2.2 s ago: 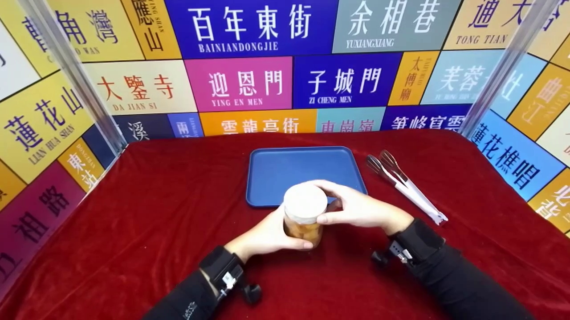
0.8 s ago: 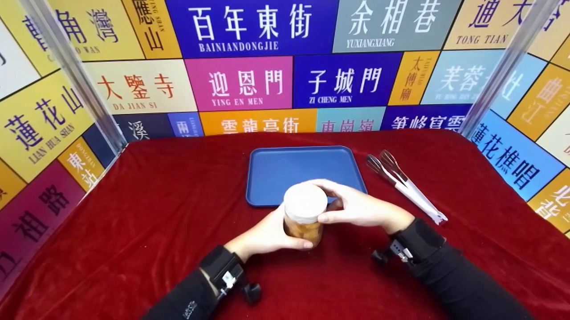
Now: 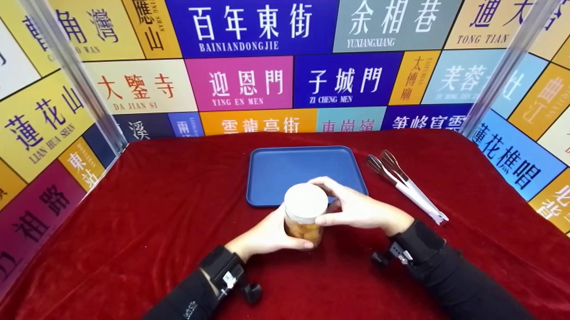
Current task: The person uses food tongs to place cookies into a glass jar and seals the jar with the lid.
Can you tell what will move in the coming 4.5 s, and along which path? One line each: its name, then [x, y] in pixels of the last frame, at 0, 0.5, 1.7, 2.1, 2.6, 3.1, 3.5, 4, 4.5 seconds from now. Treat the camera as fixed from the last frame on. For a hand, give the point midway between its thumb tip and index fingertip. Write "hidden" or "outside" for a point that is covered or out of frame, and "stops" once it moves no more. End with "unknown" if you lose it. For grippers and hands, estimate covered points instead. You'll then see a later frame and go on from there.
clear jar of cookies: [305, 228] [305, 229] [305, 229] [304, 229] [304, 229] [302, 228] [298, 219] [267, 187] hidden
white round jar lid: [306, 202] [306, 202] [306, 202] [306, 202] [305, 202] [304, 202] [298, 192] [264, 162] hidden
left hand: [317, 216] [317, 215] [317, 217] [318, 219] [319, 221] [318, 220] [312, 209] [279, 180] unknown
right hand: [315, 200] [312, 198] [310, 199] [309, 201] [309, 204] [307, 202] [317, 191] [325, 183] unknown

